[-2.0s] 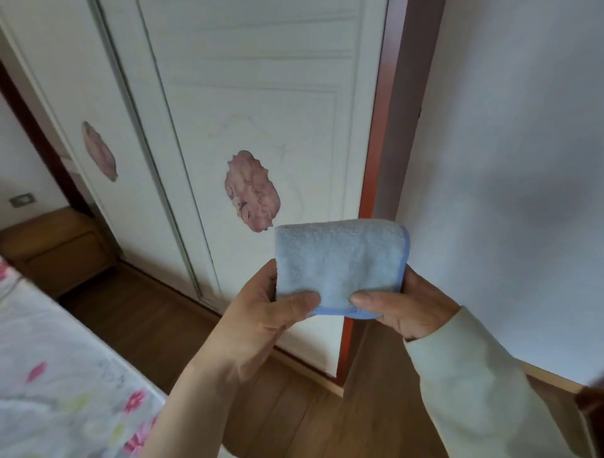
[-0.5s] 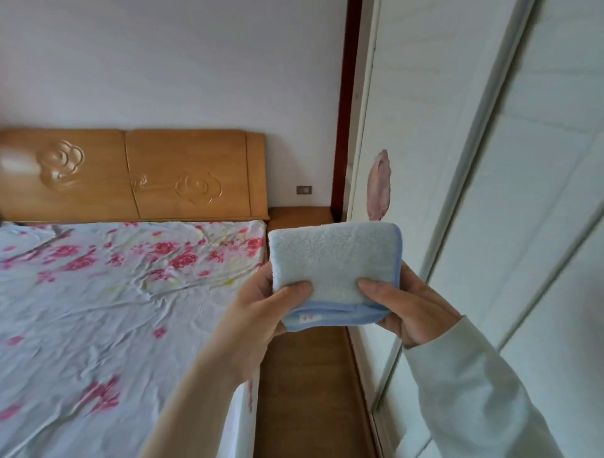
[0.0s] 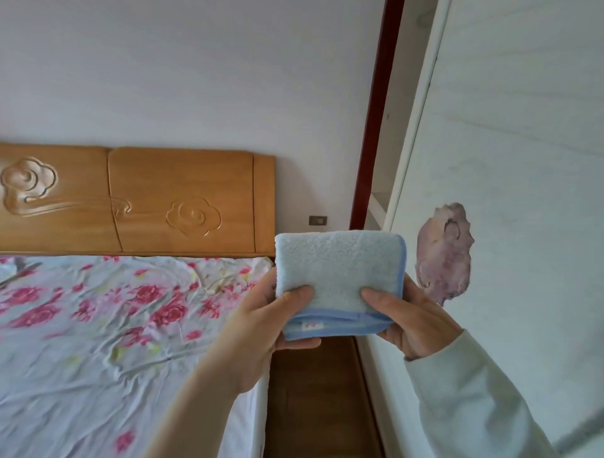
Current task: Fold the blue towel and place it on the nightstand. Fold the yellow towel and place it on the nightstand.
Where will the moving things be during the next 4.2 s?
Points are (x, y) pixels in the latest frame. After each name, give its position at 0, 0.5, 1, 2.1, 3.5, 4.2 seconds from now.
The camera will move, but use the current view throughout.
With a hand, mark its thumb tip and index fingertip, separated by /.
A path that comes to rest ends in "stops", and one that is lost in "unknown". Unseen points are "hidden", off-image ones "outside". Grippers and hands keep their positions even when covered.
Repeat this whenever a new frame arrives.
light blue towel: (340, 281) (316, 180) (313, 154) (300, 194) (297, 230) (297, 183)
left hand: (309, 295)/(311, 270) (302, 195)/(303, 191) (302, 166)/(304, 164) (292, 197)/(291, 197) (290, 235)/(290, 232) (295, 171)/(294, 170)
right hand: (359, 296)/(359, 262) (328, 195)/(327, 186) (323, 165)/(325, 159) (305, 199)/(306, 199) (303, 232)/(306, 229) (309, 172)/(310, 170)

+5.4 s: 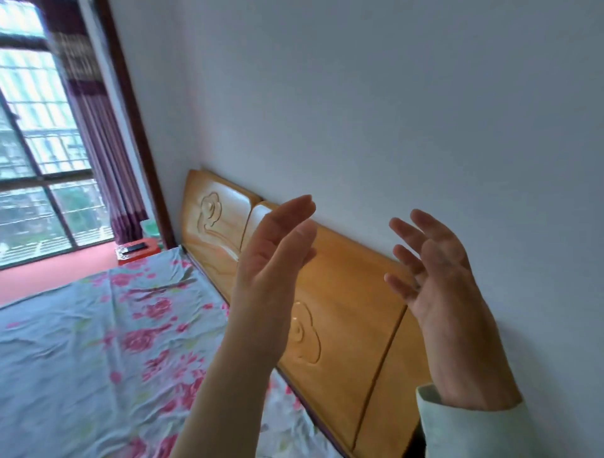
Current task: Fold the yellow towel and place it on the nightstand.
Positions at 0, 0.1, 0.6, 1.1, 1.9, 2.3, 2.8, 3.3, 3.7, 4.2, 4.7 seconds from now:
left hand: (316, 226)/(315, 199) (257, 227)/(260, 197) unknown
right hand: (421, 244)/(410, 210) (365, 242)/(356, 208) outside unknown

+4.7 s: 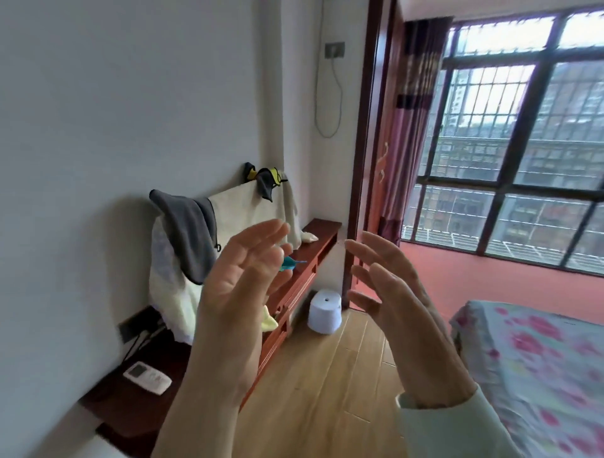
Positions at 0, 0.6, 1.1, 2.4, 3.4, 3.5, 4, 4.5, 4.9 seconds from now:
yellow and gray towel with black trim: (265, 179) (265, 179) (265, 179) (265, 179) (267, 175) (267, 176) (285, 162) (299, 173) (317, 189)
left hand: (278, 256)/(285, 225) (353, 173)/(356, 164) (379, 165)/(382, 158) (285, 165)/(277, 164) (275, 183)/(268, 177) (274, 182)/(268, 177) (281, 156)/(286, 149) (289, 156)/(295, 151) (305, 169)/(310, 164)
right hand: (377, 278)/(359, 234) (391, 187)/(399, 174) (409, 171)/(414, 163) (302, 163)/(294, 158) (299, 167)/(290, 164) (301, 166)/(292, 163) (305, 156)/(295, 152) (296, 174)/(289, 158) (301, 202)/(295, 183)

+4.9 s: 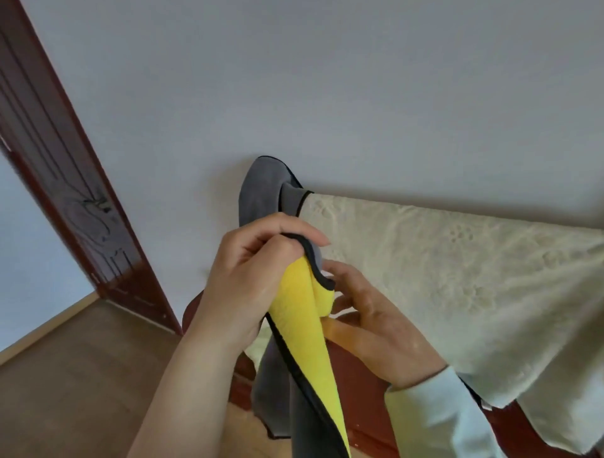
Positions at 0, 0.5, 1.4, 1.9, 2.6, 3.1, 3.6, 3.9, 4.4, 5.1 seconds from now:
yellow and gray towel with black trim: (302, 335) (47, 427) (105, 379) (65, 411) (27, 434) (38, 399) (85, 416) (113, 406) (149, 370) (136, 388)
left hand: (293, 245)/(331, 242) outside (14, 294)/(15, 294) (1, 345)/(47, 327) (47, 334)/(69, 321) (10, 296)/(40, 290) (52, 308)/(51, 296) (85, 334)/(103, 262) (122, 285)/(145, 274) (107, 285)/(104, 304)
right hand: (318, 321)/(315, 265) (90, 397)/(86, 345) (194, 300)/(176, 298) (168, 287)/(136, 295) (37, 320)/(9, 355) (37, 357)/(97, 340) (113, 319)/(127, 288) (123, 312)/(137, 283) (166, 324)/(197, 279) (191, 304)/(190, 293)

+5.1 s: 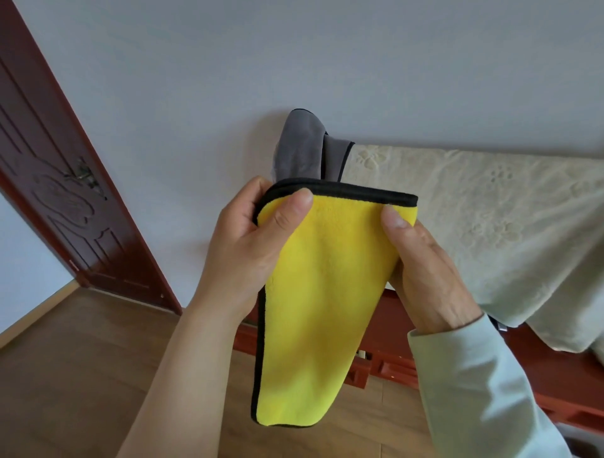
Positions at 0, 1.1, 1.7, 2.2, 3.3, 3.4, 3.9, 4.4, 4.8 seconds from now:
yellow and gray towel with black trim: (321, 297) (343, 276) (332, 283) (357, 290) (331, 290) (330, 289) (319, 269) (332, 281) (358, 281)
left hand: (307, 194)/(285, 220) (327, 257)/(328, 227) (308, 214)/(313, 208) (323, 249)/(316, 229) (300, 235)/(295, 216) (298, 235)/(293, 221) (285, 225)/(280, 203) (286, 213)/(287, 216) (336, 260)/(331, 235)
right hand: (377, 211)/(353, 208) (366, 218)/(356, 212) (349, 288)/(341, 246) (369, 250)/(359, 242) (364, 253)/(365, 229) (363, 255)/(364, 232) (362, 245)/(369, 212) (376, 219)/(374, 227) (396, 196)/(389, 193)

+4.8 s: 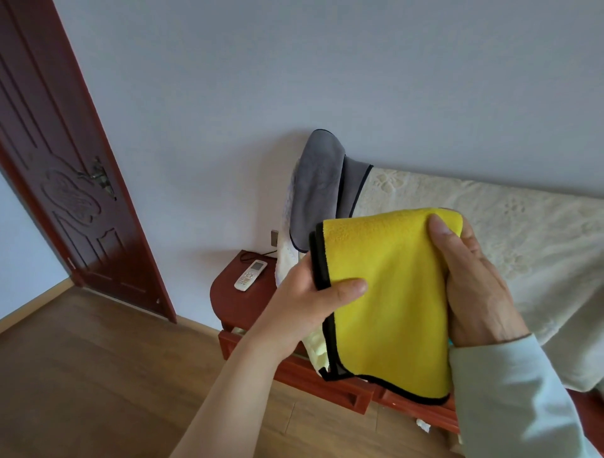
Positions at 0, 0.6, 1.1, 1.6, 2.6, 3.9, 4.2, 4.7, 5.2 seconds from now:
yellow and gray towel with black trim: (389, 302) (375, 272) (392, 272) (400, 290) (377, 291) (243, 233) (174, 188) (11, 172) outside
left hand: (369, 280)/(360, 254) (339, 225)/(354, 206) (370, 284)/(339, 204) (366, 274)/(385, 253) (348, 292)/(339, 259) (218, 242)/(206, 216) (149, 196)/(134, 172) outside outside
right hand: (431, 222)/(425, 219) (402, 282)/(395, 249) (437, 268)/(419, 241) (432, 296)/(442, 228) (409, 301)/(410, 261) (261, 240)/(266, 207) (194, 189)/(193, 162) (35, 167)/(46, 140) outside

